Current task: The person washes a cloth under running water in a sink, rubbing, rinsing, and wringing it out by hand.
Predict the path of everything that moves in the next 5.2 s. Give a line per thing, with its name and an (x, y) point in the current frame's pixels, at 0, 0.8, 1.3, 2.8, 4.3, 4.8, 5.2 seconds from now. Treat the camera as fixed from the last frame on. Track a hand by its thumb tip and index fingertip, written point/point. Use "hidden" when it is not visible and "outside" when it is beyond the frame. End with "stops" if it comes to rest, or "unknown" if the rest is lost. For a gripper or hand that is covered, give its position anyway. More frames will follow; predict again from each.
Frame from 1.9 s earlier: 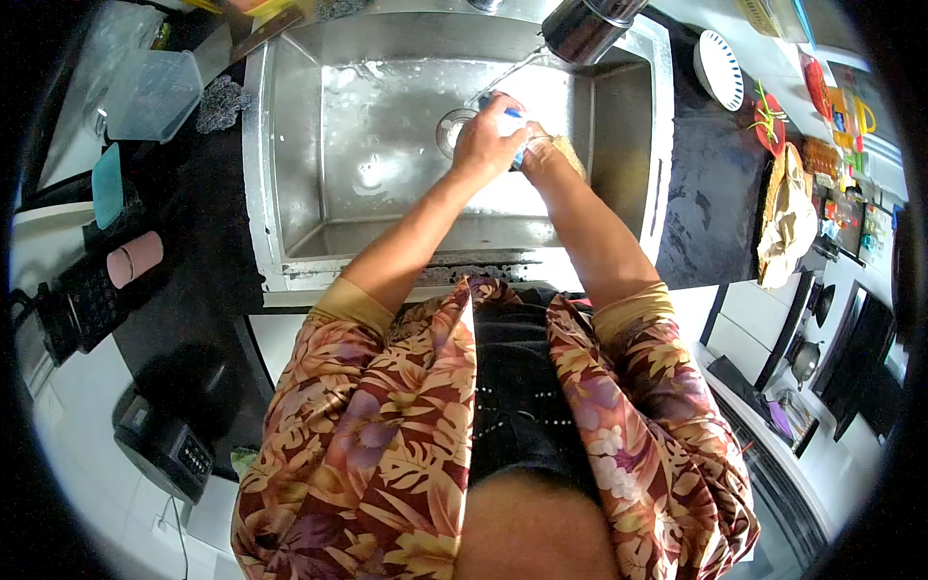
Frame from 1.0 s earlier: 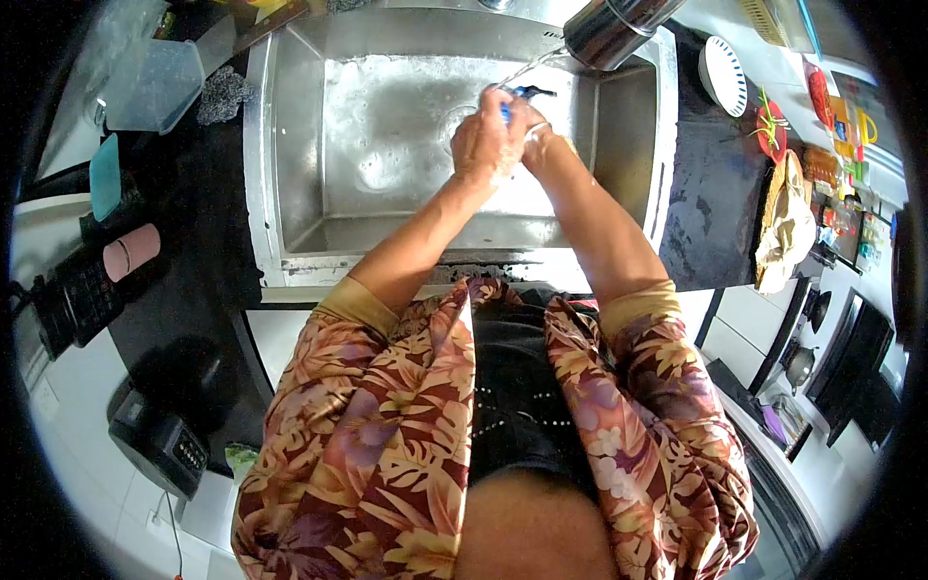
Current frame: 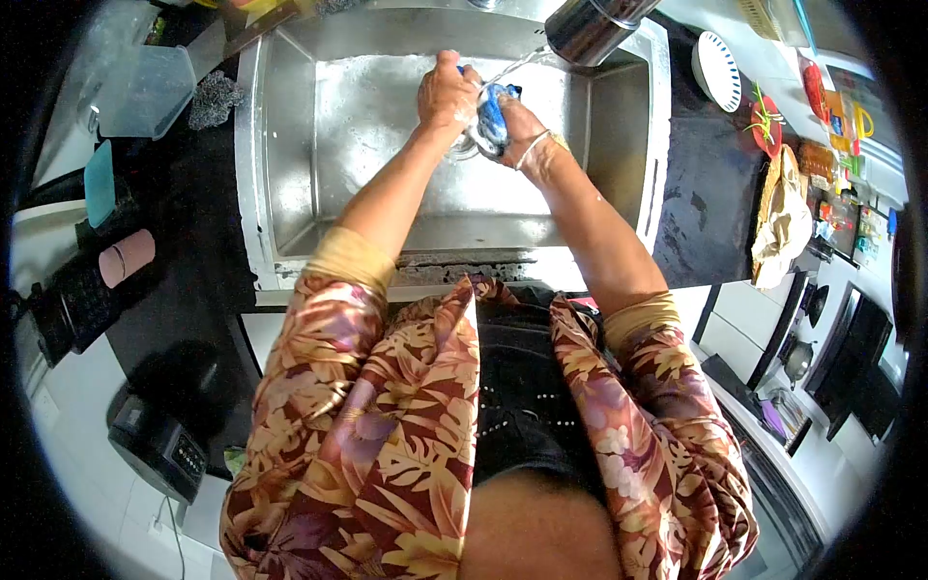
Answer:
blue and dark grey cloth: (492, 116) (436, 90) (443, 84) (476, 91) (415, 91) (466, 112) (464, 113)
left hand: (470, 65)/(458, 60) (418, 64)/(420, 73) (425, 88)/(424, 75) (493, 86)/(471, 58) (405, 85)/(399, 76) (456, 70)/(444, 79) (442, 67)/(430, 66)
right hand: (491, 93)/(476, 98) (442, 53)/(446, 60) (484, 62)/(485, 70) (484, 61)/(468, 70) (425, 65)/(433, 58) (464, 79)/(457, 87) (463, 80)/(451, 87)

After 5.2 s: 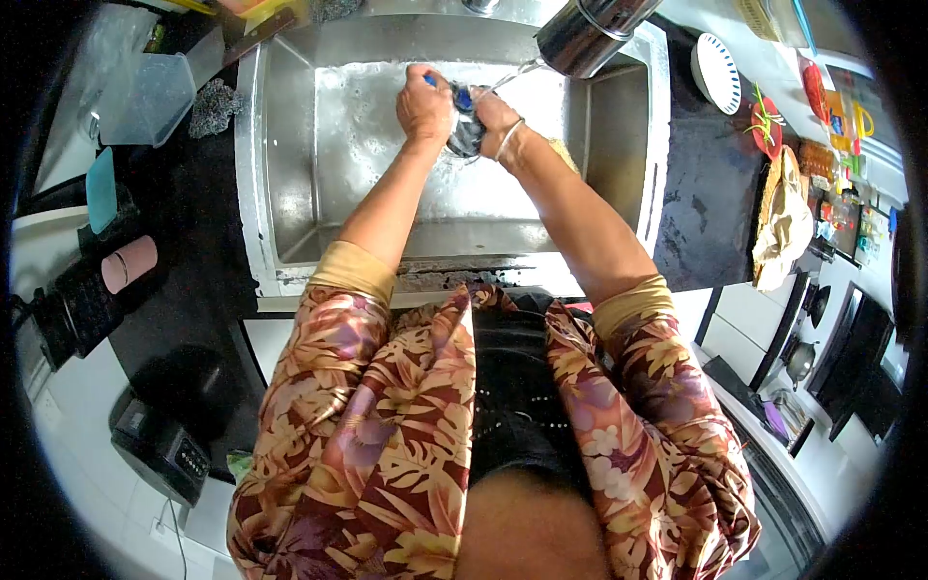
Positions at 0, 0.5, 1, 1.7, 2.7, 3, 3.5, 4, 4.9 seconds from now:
blue and dark grey cloth: (463, 119) (469, 120) (483, 115) (475, 109) (485, 127) (490, 121) (509, 116) (502, 118) (486, 120)
left hand: (440, 74)/(428, 72) (448, 73)/(428, 65) (466, 75)/(450, 66) (452, 127)/(440, 123) (488, 94)/(470, 99) (500, 87)/(477, 93) (526, 108)/(510, 107) (515, 101)/(499, 94) (453, 149)/(456, 121)
right hand: (462, 86)/(449, 94) (464, 87)/(451, 93) (478, 79)/(463, 85) (522, 79)/(513, 79) (473, 93)/(459, 101) (510, 70)/(479, 77) (494, 80)/(474, 86) (493, 81)/(475, 88) (531, 75)/(508, 80)

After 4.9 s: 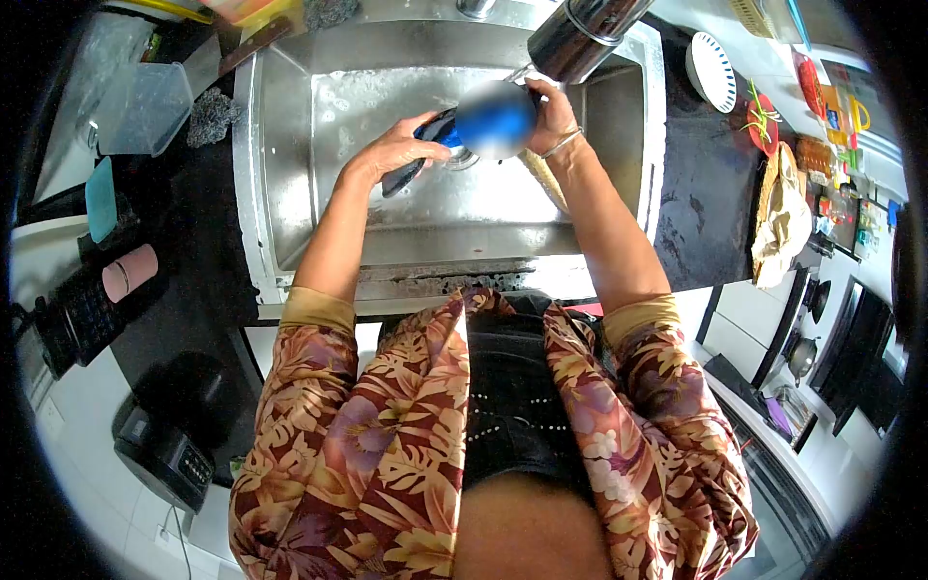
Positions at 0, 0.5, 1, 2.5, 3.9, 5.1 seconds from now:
blue and dark grey cloth: (481, 125) (462, 130) (463, 129) (486, 125) hidden (498, 130)
left hand: (449, 154)/(452, 127) (453, 74)/(443, 81) (445, 76)/(435, 89) (497, 130)/(489, 123) (498, 110)/(489, 98) (509, 131)/(495, 120)
right hand: (526, 79)/(503, 84) (463, 97)/(446, 100) (463, 94)/(448, 105) (488, 87)/(465, 99) (473, 98)/(461, 110) (490, 90)/(469, 102)

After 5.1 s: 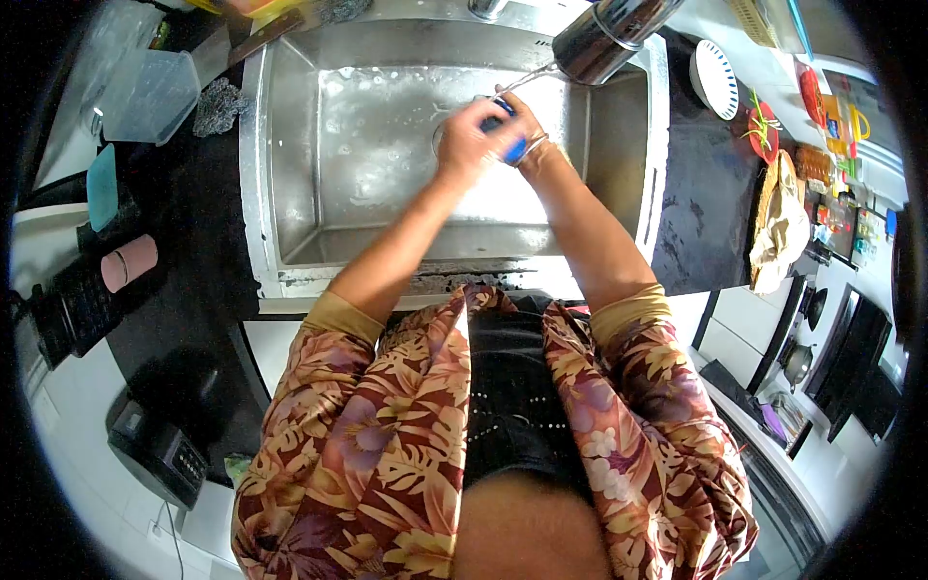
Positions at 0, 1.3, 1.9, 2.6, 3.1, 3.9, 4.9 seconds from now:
blue and dark grey cloth: (506, 130) (515, 128) (491, 112) (465, 123) (471, 114) (477, 119) (496, 119)
left hand: (518, 131)/(504, 120) (509, 99)/(494, 100) (423, 101)/(441, 127) (478, 121)/(478, 113) (460, 105)/(460, 94) (465, 83)/(451, 96) (524, 109)/(495, 111)
right hand: (499, 90)/(478, 101) (495, 87)/(483, 95) (515, 77)/(487, 81) (509, 77)/(486, 94) (509, 87)/(491, 90) (479, 87)/(468, 98) (496, 96)/(483, 97)

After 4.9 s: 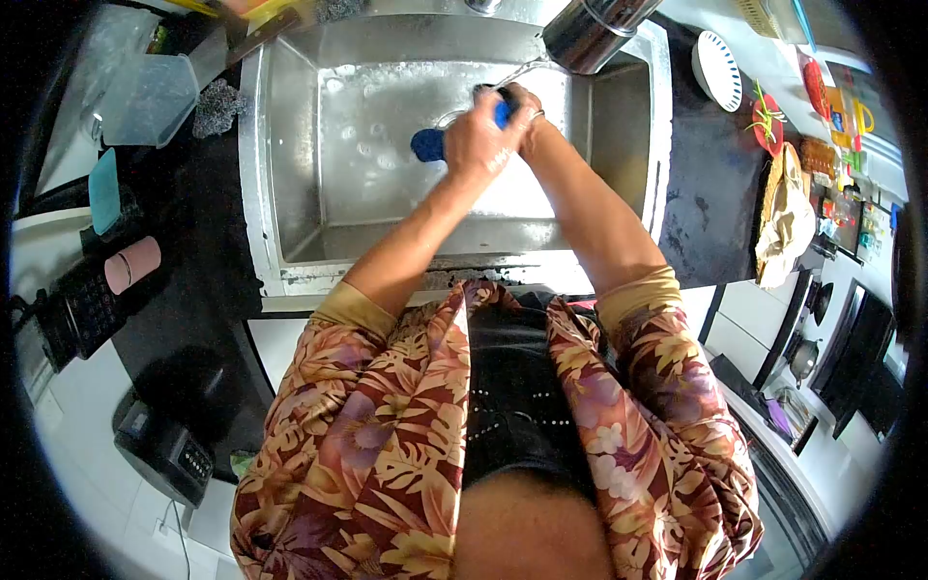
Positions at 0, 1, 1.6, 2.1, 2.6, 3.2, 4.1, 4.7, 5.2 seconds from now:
blue and dark grey cloth: (496, 113) (471, 90) (500, 114) (475, 125) (478, 148) (489, 140) (482, 125) (485, 133) (478, 141)
left hand: (523, 102)/(494, 105) (358, 86)/(359, 89) (447, 140)/(434, 119) (457, 112)/(457, 75) (474, 100)/(458, 102) (464, 89)/(437, 73) (453, 90)/(483, 114) (483, 91)/(464, 111) (467, 85)/(459, 105)
right hand: (496, 90)/(482, 92) (568, 62)/(572, 53) (561, 65)/(561, 60) (502, 95)/(468, 105) (478, 100)/(468, 109) (488, 92)/(475, 108) (489, 83)/(478, 94) (483, 109)/(473, 120) (484, 96)/(473, 117)

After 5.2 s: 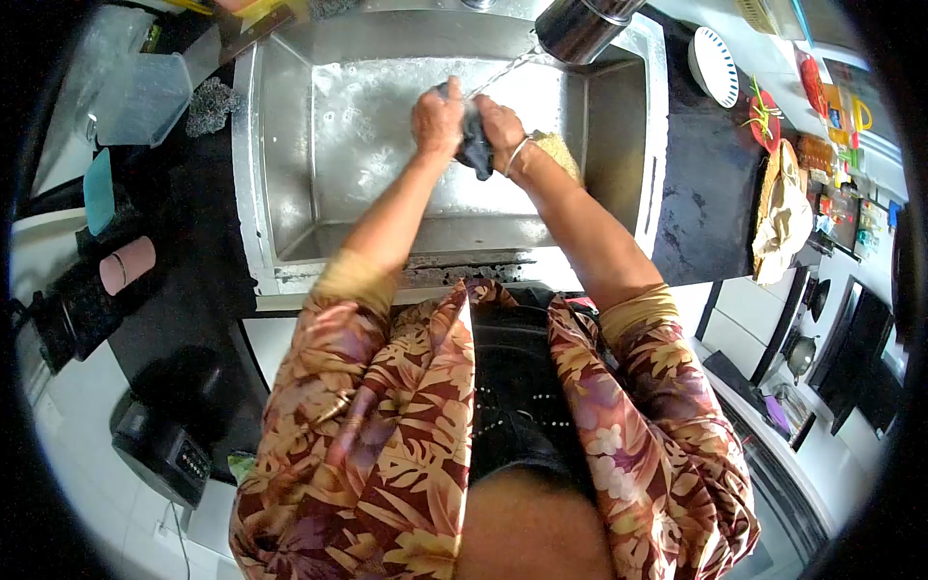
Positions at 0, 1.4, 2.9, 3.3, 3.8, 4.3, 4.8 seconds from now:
blue and dark grey cloth: (473, 138) (482, 133) (489, 102) (501, 115) (525, 93) (488, 121) (456, 113)
left hand: (461, 81)/(453, 101) (457, 65)/(448, 68) (411, 100)/(409, 87) (431, 90)/(427, 73) (513, 163)/(505, 138) (476, 132)/(495, 109) (426, 75)/(451, 79)
right hand: (478, 92)/(467, 113) (481, 91)/(463, 99) (583, 75)/(571, 95) (577, 69)/(552, 75) (541, 44)/(534, 54) (503, 87)/(469, 97) (453, 80)/(438, 106)

